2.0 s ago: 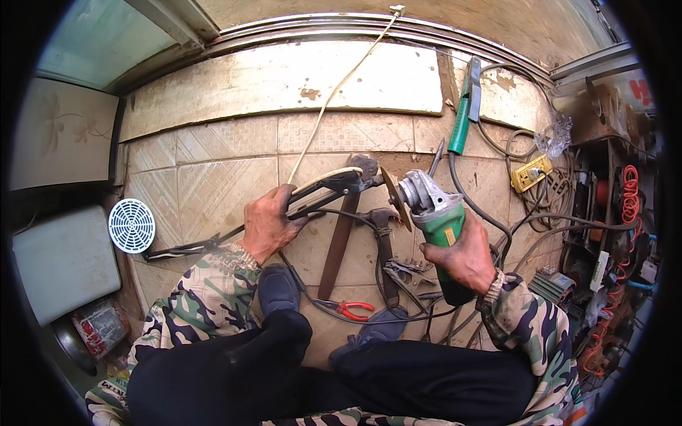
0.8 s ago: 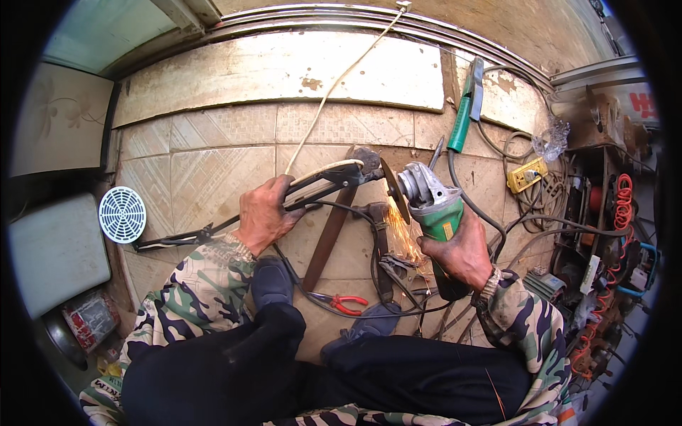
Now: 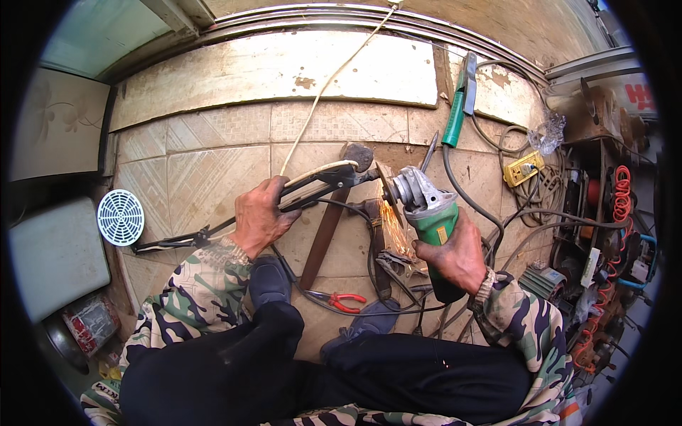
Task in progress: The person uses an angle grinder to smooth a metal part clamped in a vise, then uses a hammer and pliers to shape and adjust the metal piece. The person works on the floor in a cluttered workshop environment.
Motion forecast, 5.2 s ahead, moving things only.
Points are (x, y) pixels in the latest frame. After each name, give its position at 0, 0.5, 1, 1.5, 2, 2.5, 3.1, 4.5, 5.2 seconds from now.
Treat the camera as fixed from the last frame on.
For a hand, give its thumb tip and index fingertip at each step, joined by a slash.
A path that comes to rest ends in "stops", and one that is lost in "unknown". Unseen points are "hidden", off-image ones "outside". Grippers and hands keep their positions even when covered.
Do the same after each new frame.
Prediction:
green angle grinder: (434, 222) (446, 219) (454, 222) (457, 225) (450, 223) (434, 228) (427, 226) (429, 216) (429, 219)
black swing-arm lamp with cream cord: (297, 193) (290, 183) (280, 182) (277, 192) (273, 202) (270, 203) (274, 200) (293, 200) (294, 200)
left hand: (297, 209)/(287, 184) (294, 203)/(280, 168) (290, 206)/(270, 193) (280, 215)/(272, 211) (266, 208)/(272, 188) (264, 202)/(266, 187) (277, 201)/(273, 187) (280, 213)/(285, 188) (283, 210)/(286, 189)
right hand: (416, 243)/(441, 219) (429, 237)/(444, 214) (438, 240)/(451, 219) (440, 243)/(453, 221) (436, 244)/(453, 222) (423, 254)/(440, 224) (418, 251)/(437, 224) (413, 239)/(436, 216) (413, 240)/(435, 218)

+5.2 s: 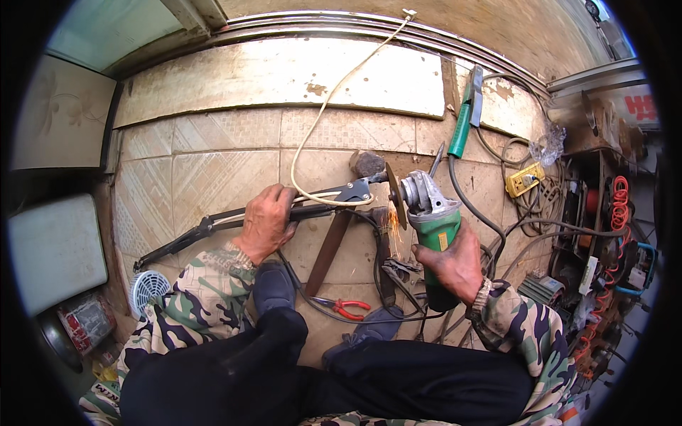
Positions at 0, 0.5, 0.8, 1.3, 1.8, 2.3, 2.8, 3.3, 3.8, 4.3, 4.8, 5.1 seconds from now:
green angle grinder: (435, 227) (433, 229) (434, 227) (433, 226) (465, 228) (486, 229) (491, 244) (466, 244) (460, 245) (457, 246) stops
black swing-arm lamp with cream cord: (302, 206) (304, 206) (306, 206) (304, 205) (304, 202) (295, 199) (239, 209) (206, 221) (199, 217) (201, 215) (200, 217) (208, 218)
left hand: (291, 215)/(294, 194) (291, 216)/(294, 194) (292, 218)/(295, 195) (293, 218)/(294, 193) (292, 215)/(294, 191) (285, 214)/(285, 190) (241, 214)/(232, 203) (220, 221)/(227, 210) (218, 219)/(221, 202) (217, 219)/(222, 201) (215, 220)/(222, 205) (223, 218)/(230, 204)
right hand: (420, 247)/(440, 226) (415, 247)/(439, 224) (414, 246)/(440, 226) (415, 248)/(440, 226) (446, 244)/(452, 231) (471, 235)/(473, 227) (478, 254)/(476, 241) (455, 258)/(453, 241) (447, 261)/(448, 241) stops

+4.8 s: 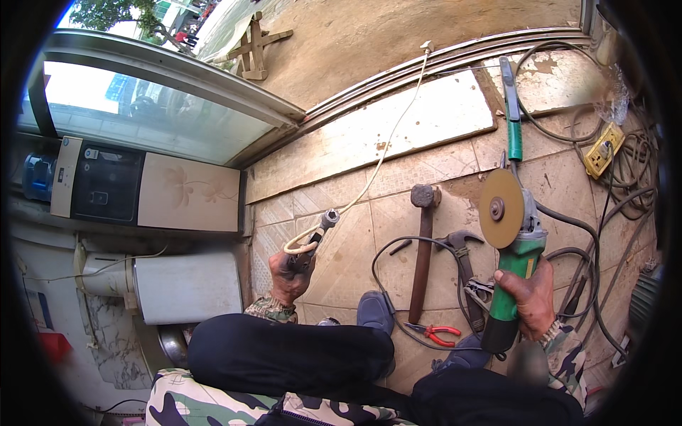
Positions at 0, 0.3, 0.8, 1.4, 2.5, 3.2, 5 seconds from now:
green angle grinder: (519, 256) (518, 257) (523, 264) (518, 262) (523, 245) (497, 240) (605, 356)
black swing-arm lamp with cream cord: (302, 255) (306, 254) (353, 236) (374, 231) (363, 233) stops
left hand: (314, 257)/(315, 245) (318, 255)/(318, 244) (351, 241)/(346, 232) (374, 241)/(371, 225) (471, 340)/(482, 291) (473, 322)/(474, 283) (360, 226)/(357, 208)
right hand: (499, 274)/(509, 253) (499, 274)/(508, 253) (509, 275)/(512, 260) (504, 275)/(500, 272) (502, 247)/(506, 246) (473, 256)/(484, 250) (572, 376)/(584, 357)

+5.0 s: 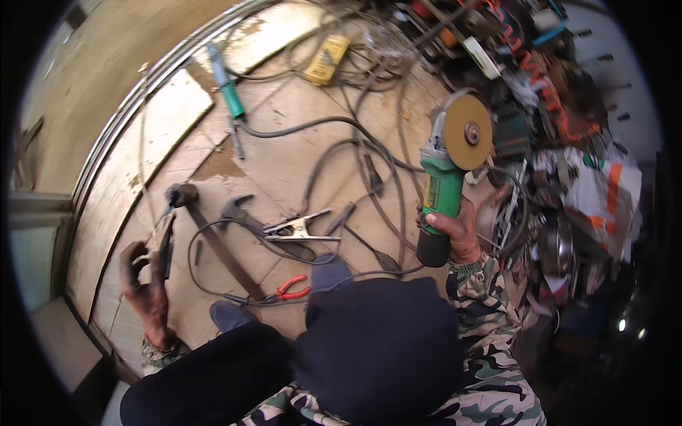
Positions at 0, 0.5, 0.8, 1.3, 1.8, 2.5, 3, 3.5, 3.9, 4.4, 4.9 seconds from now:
green angle grinder: (444, 179) (446, 291) (447, 313) (482, 320) (489, 301) hidden hidden hidden hidden hidden hidden
black swing-arm lamp with cream cord: (163, 250) (150, 242) (143, 233) (145, 221) (153, 244) (174, 245) (159, 287) (160, 292) (170, 280) (181, 280) (182, 280)
chipping hammer with spring handle: (365, 244) (365, 244) (365, 244) (365, 244) (365, 244) (365, 244) (374, 238) (377, 242) (413, 199) (255, 175) (234, 210)
left hand: (154, 255)/(141, 241) (163, 259)/(152, 241) (157, 249)/(148, 235) (158, 246)/(150, 235) (163, 257)/(154, 251) (183, 251)/(169, 239) (173, 294)/(155, 282) (176, 299)/(161, 286) (183, 290)/(170, 278) (193, 287)/(179, 277) (195, 288)/(180, 275)
right hand: (429, 213)/(425, 197) (429, 310)/(429, 303) (427, 327)/(438, 315) (477, 313)/(469, 315) (485, 294)/(477, 300) (402, 261)/(410, 252) (405, 271)/(408, 260) (406, 258)/(412, 250) (445, 240)/(454, 230) (304, 233)/(306, 227) (291, 251)/(292, 240)

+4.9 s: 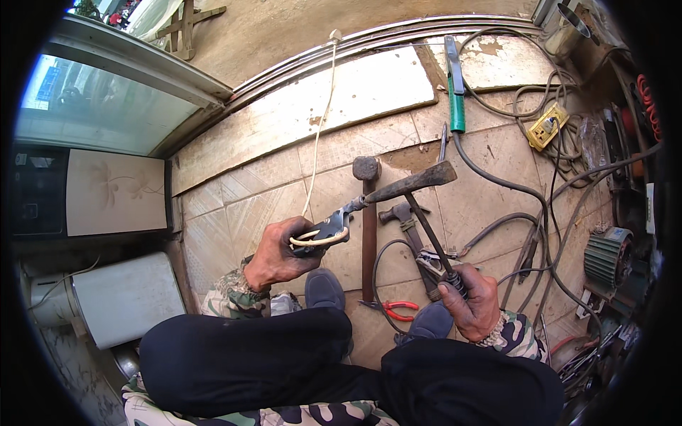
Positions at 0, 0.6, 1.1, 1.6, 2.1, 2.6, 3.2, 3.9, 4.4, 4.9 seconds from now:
chipping hammer with spring handle: (426, 226) (450, 211) (420, 229) (435, 214) (425, 221) (420, 223) (451, 213) (428, 223) (454, 214) (422, 224)
right hand: (439, 288)/(446, 278) (456, 271)/(465, 258) (439, 279)/(449, 266) (438, 282)/(441, 274) (441, 280)/(438, 283) (442, 280)/(441, 284) (449, 278)/(446, 278) (442, 283)/(443, 282) (442, 283)/(444, 279) (439, 282)/(445, 272)

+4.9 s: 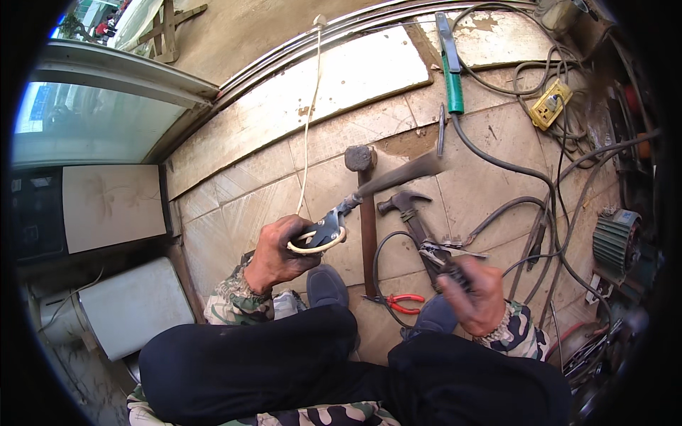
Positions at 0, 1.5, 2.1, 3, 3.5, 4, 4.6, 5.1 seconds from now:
black swing-arm lamp with cream cord: (309, 237) (317, 224) (323, 240) (329, 241) (337, 246) (329, 259) (314, 256) (324, 247)
chipping hammer with spring handle: (420, 222) (477, 161) stops
red-handled pliers: (395, 302) hidden (433, 211) (412, 204) (409, 206) (427, 218) (436, 227) (411, 223)
left hand: (316, 254)/(312, 234) (320, 239)/(318, 216) (325, 255)/(325, 231) (330, 257)/(328, 231) (334, 258)/(332, 235) (334, 272)/(331, 247) (319, 268)/(317, 244) (328, 262)/(325, 236)
right hand: (443, 278)/(449, 267) (399, 308)/(401, 301) (463, 226)/(464, 202) (445, 212)/(447, 201) (439, 213)/(449, 208) (458, 215)/(459, 206) (448, 240)/(448, 220) (437, 230)/(446, 209)

